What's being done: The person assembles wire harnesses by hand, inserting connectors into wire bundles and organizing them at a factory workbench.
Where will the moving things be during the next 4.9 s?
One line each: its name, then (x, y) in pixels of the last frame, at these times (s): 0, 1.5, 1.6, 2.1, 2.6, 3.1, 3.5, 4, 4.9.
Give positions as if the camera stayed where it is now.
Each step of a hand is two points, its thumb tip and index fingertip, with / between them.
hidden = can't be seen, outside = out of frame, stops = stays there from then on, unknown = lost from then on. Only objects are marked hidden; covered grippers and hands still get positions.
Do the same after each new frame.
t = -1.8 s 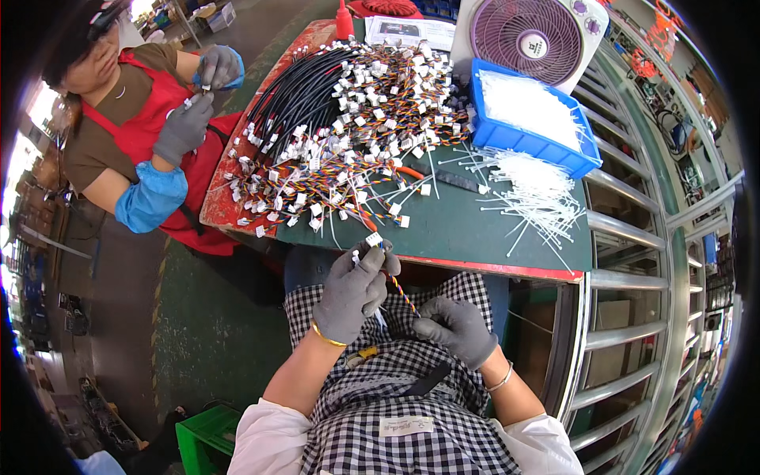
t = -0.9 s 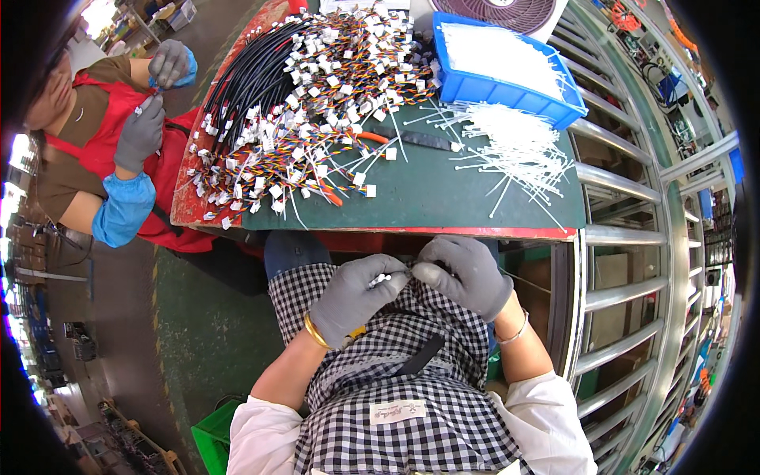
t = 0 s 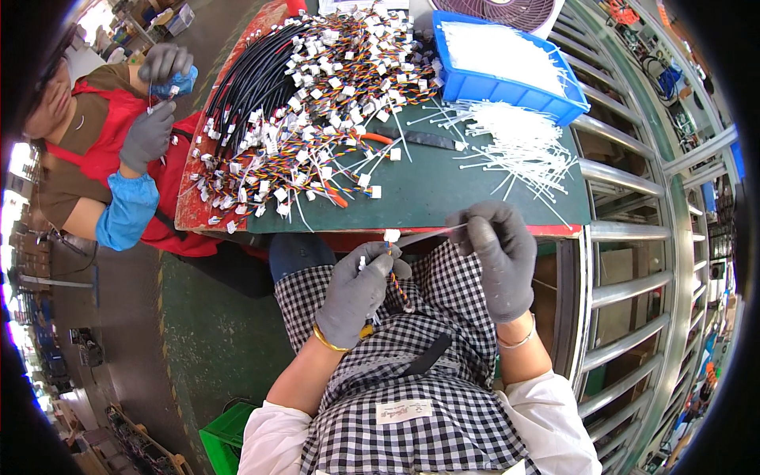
twisted wire harness with white connectors: (398, 283) (413, 278) (414, 278) (408, 283) (407, 257) (408, 259) (408, 267) (404, 273) (399, 286)
white zip tie: (432, 234) (450, 229) (449, 229) (449, 237) (454, 254) (445, 251) (435, 243) (411, 238) (377, 236)
small bunch of white zip ties: (362, 265) (379, 274) (379, 274) (379, 277) (377, 279) (379, 280) (379, 280) (376, 272) (366, 265)
left hand: (390, 255)/(400, 251) (407, 267)/(413, 262) (409, 266)/(415, 262) (406, 269)/(410, 260) (401, 272)/(405, 261) (404, 274)/(408, 266) (406, 274)/(410, 266) (410, 271)/(412, 257) (398, 258)/(406, 247)
right hand: (477, 224)/(469, 219) (446, 236)/(443, 228) (438, 238)/(436, 232) (422, 249)/(426, 244) (423, 258)/(428, 242) (421, 260)/(426, 242) (418, 266)/(423, 250) (413, 265)/(419, 251) (418, 280)/(415, 267)

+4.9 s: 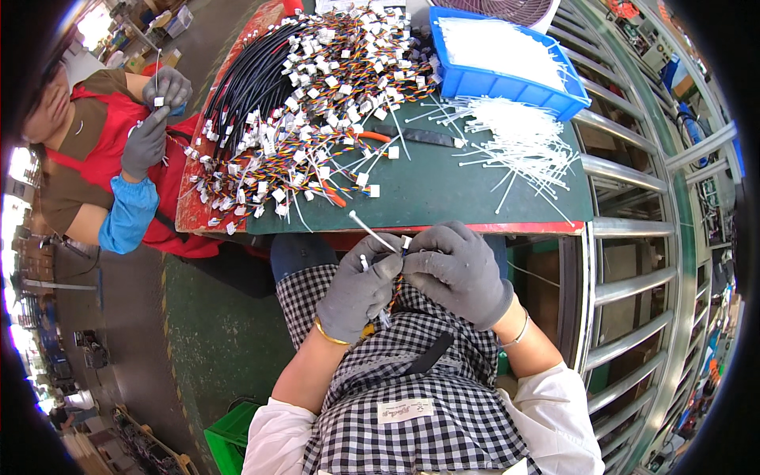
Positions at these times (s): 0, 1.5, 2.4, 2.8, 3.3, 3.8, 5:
twisted wire harness with white connectors: (398, 285) (410, 262) (407, 287) hidden hidden hidden hidden
white zip tie: (375, 235) hidden (404, 262) hidden hidden hidden hidden
small bunch of white zip ties: (365, 265) (384, 288) (370, 300) (280, 172) (332, 225) (349, 249) (348, 242)
left hand: (397, 257)/(405, 245) (407, 276)/(407, 260) (401, 291)/(402, 280) (285, 162)/(290, 138) (344, 210)/(344, 191) (375, 231)/(374, 214) (379, 219)/(394, 220)
right hand: (418, 279)/(414, 267) (419, 274)/(423, 258) (417, 242)/(422, 236) (384, 102)/(387, 79) (393, 80)/(394, 59) (429, 46)/(420, 53) (420, 323)/(414, 308)

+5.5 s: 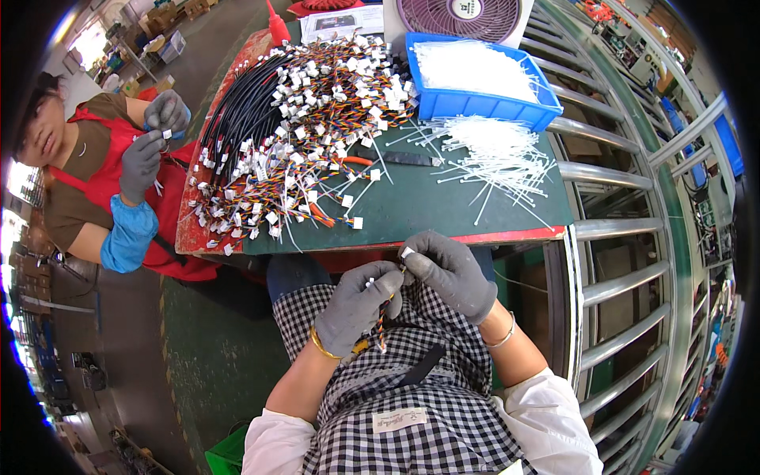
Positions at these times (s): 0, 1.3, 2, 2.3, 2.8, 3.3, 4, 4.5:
small bunch of white zip ties: (369, 284) (380, 298) (356, 284) (354, 280) (353, 284) (353, 285) (359, 287) (361, 290)
twisted wire harness with white connectors: (382, 309) (397, 268) (387, 294) (382, 285) (377, 273) (374, 270) (378, 262) (383, 264)
left hand: (399, 275)/(409, 279) (395, 286)/(388, 269) (384, 274)/(400, 269) (382, 271)/(395, 265) (382, 269)/(390, 263) (380, 270)/(389, 265) (383, 273)/(388, 266) (387, 278)/(390, 270)
right hand: (413, 258)/(406, 256) (405, 263)/(402, 276) (450, 242)/(438, 237) (467, 241)/(457, 233) (463, 248)/(453, 241) (464, 248)/(455, 241) (456, 255)/(447, 246) (460, 236)/(453, 229)

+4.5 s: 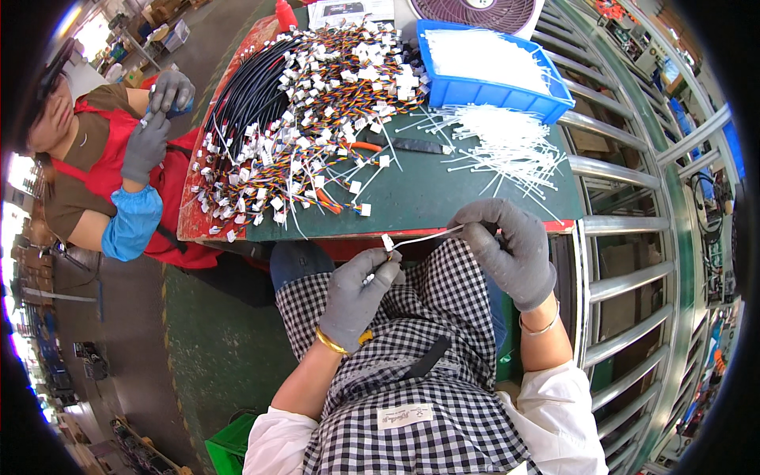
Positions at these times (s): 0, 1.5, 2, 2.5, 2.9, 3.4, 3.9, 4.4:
small bunch of white zip ties: (368, 279) (376, 283) (370, 279) (364, 278) (350, 260) (356, 271) (365, 289) (362, 296)
twisted wire harness with white connectors: (391, 253) (402, 264) (396, 276) (399, 293) (406, 296) (376, 254) (388, 305) (385, 276)
white zip tie: (427, 237) (423, 229) (410, 226) (395, 237) (360, 221) (369, 230) (397, 259) (396, 274)
left hand: (395, 267)/(398, 259) (404, 274)/(408, 268) (402, 269)/(406, 261) (391, 260)/(393, 242) (370, 248)/(384, 250) (382, 256)/(386, 251) (396, 278)/(395, 255) (384, 281)/(389, 261)
right hand: (473, 227)/(466, 219) (441, 214)/(438, 185) (413, 235)/(411, 225) (397, 250)/(396, 242) (399, 281)/(390, 258) (402, 285)/(403, 274) (412, 268)/(399, 238) (404, 273)/(393, 258)

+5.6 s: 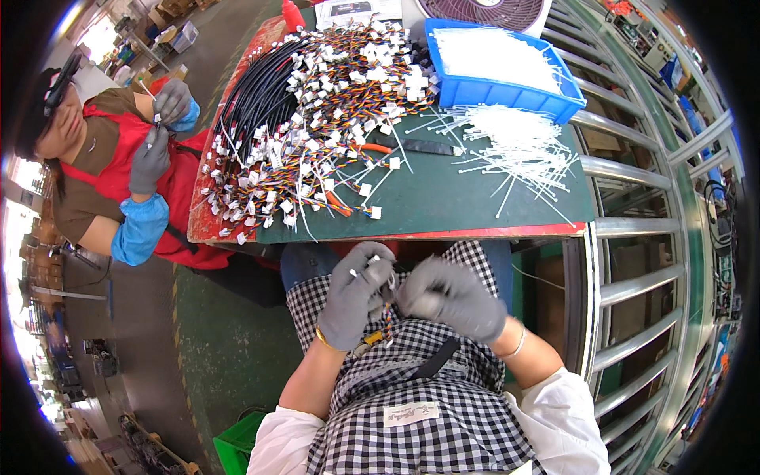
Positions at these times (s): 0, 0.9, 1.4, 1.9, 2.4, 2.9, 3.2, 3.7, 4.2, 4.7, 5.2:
small bunch of white zip ties: (354, 274) (348, 288) (348, 295) (348, 210) (350, 146) (354, 130) (328, 119) (323, 107) (318, 94) (312, 79) (378, 77)
twisted wire harness with white connectors: (387, 309) (372, 308) (372, 279) (344, 190) (344, 220) (346, 235) (341, 231) (332, 224) (331, 220) (330, 216) (329, 212)
twisted wire harness with white connectors: hidden hidden hidden hidden hidden hidden hidden hidden (297, 12) (348, 102) (412, 119)
left hand: (386, 262)/(391, 258) (384, 287)/(392, 286) (387, 287)/(390, 273) (346, 192)/(358, 161) (391, 161)/(382, 137) (376, 127)/(373, 109) (350, 111)/(350, 93) (383, 125)/(376, 113) (305, 15)/(317, 20) (344, 68)/(362, 92) (421, 69)/(413, 88)
right hand: (414, 306)/(413, 298) (461, 287)/(446, 290) (410, 351)/(401, 347) (395, 137)/(412, 133) (426, 146)/(438, 145) (362, 226)/(364, 214) (346, 185)/(356, 182) (368, 217)/(374, 206) (350, 181)/(360, 177) (370, 179)/(379, 174) (443, 183)/(451, 178)

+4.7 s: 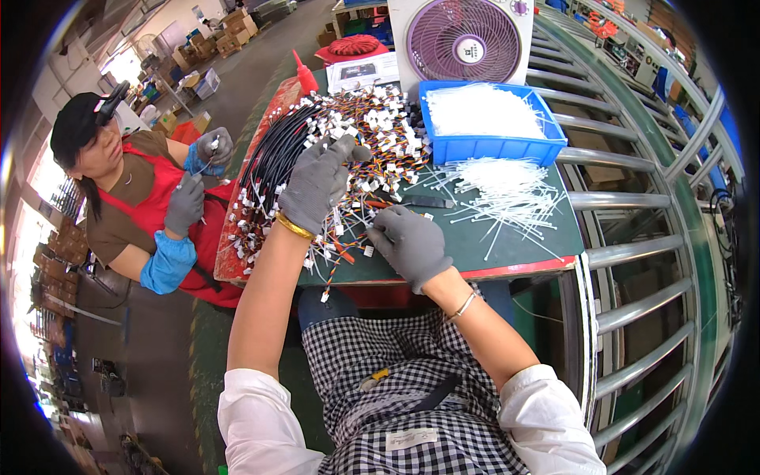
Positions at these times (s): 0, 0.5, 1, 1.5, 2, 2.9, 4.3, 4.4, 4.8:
small bunch of white zip ties: (324, 147) (377, 144) (359, 282) (376, 291) (385, 306) (390, 331) (375, 321) stops
twisted wire harness with white connectors: (354, 166) (407, 179) (454, 280) (413, 294) (409, 330) (413, 309) (404, 306) (406, 308) (405, 319)
white zip tie: hidden hidden hidden (413, 315) (418, 283) (409, 277) (442, 287) (441, 282) (430, 279)
left hand: (349, 138)/(365, 157) (412, 135)/(408, 152) (426, 309)/(442, 299) (402, 276)/(418, 280) (410, 302)/(422, 310) (407, 316)/(403, 303) (406, 314)/(408, 305) stops
right hand: (375, 232)/(383, 227) (437, 233)/(444, 229) (469, 247)/(454, 261) (423, 325)/(430, 325) (429, 292)/(425, 290) (418, 294)/(423, 297) (422, 299)/(426, 293) (419, 299)/(422, 293) (414, 298)/(414, 291)

